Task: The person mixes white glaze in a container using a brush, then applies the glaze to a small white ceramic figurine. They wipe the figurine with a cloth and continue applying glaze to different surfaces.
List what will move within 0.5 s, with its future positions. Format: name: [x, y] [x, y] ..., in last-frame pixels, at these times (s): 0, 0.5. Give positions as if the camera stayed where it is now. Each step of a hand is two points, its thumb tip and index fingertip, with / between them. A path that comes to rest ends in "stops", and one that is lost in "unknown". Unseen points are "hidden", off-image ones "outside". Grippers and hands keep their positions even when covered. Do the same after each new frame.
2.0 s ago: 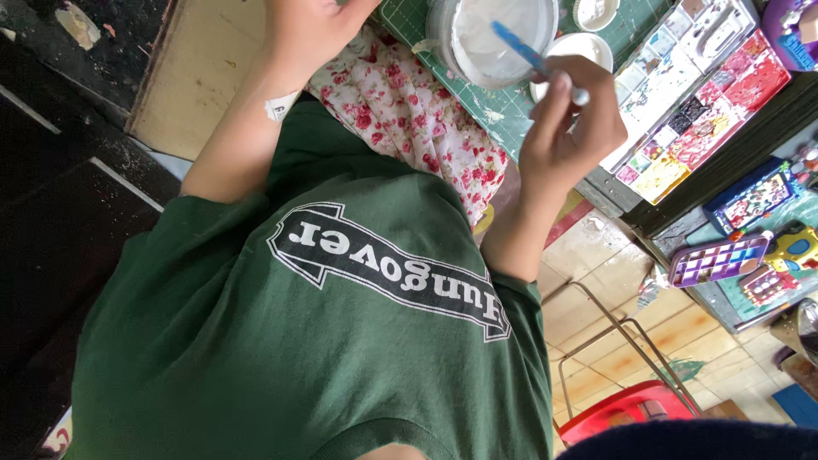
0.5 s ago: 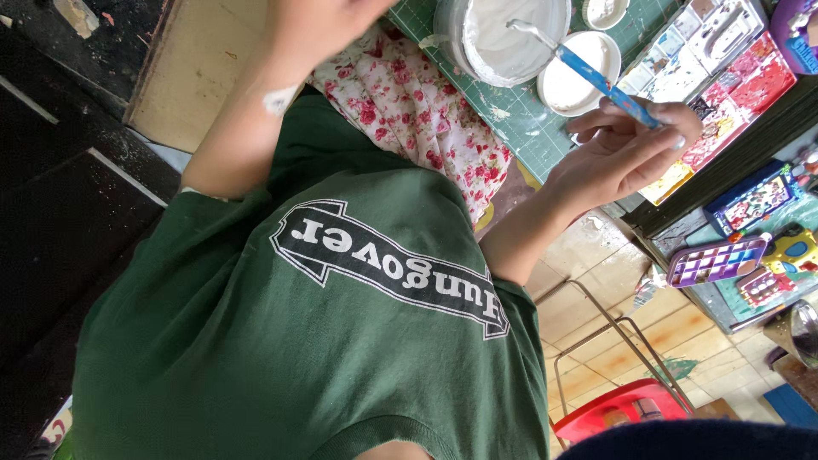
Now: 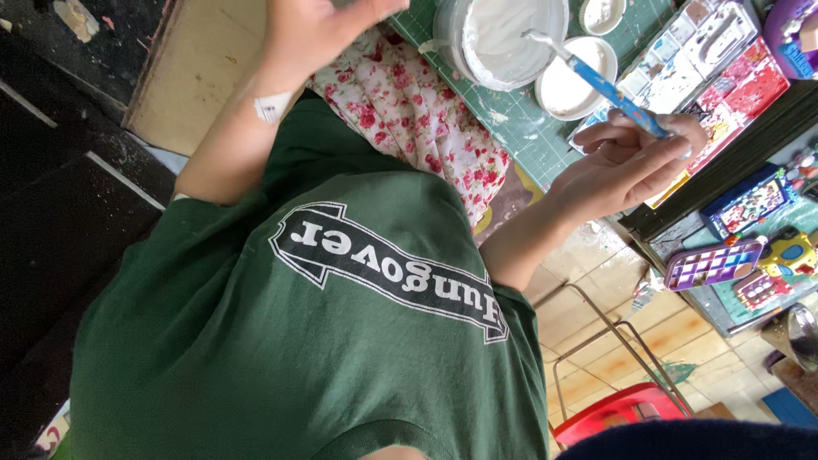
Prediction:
blue-handled brush: [603, 87] [622, 60]
right hand: [687, 155]/[662, 120] [615, 108]/[630, 112]

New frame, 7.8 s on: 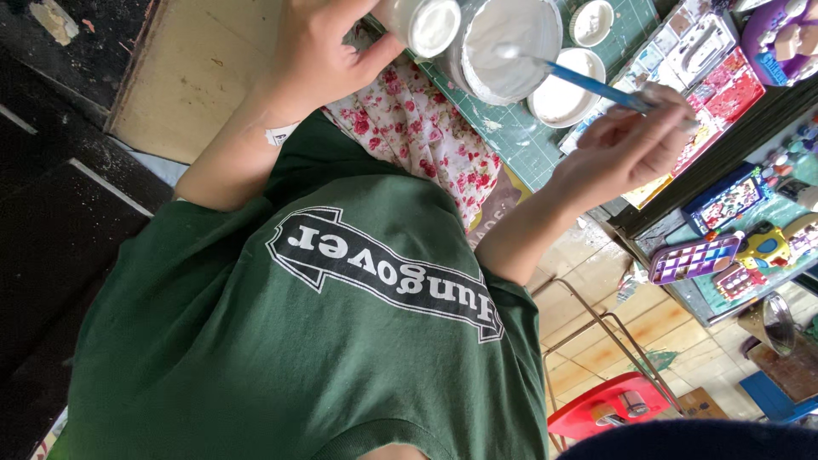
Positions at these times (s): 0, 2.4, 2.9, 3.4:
blue-handled brush: [588, 83] [570, 87] [562, 81] [573, 114]
small white jar: [419, 19] hidden hidden [439, 44]
right hand: [675, 111]/[643, 106] [634, 101]/[624, 85] [627, 90]/[613, 72] [648, 153]/[646, 121]

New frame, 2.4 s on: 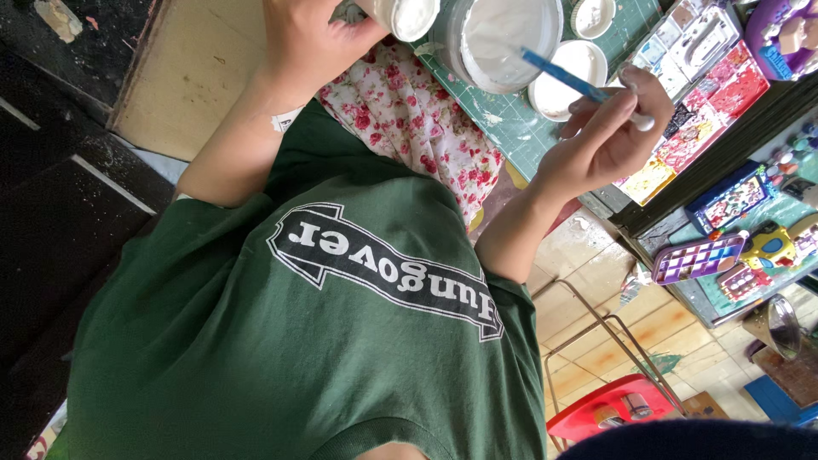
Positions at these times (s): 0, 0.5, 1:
blue-handled brush: [571, 80] [564, 75] [574, 106]
right hand: [636, 94]/[626, 78] [629, 83]/[615, 65] [651, 145]/[649, 114]

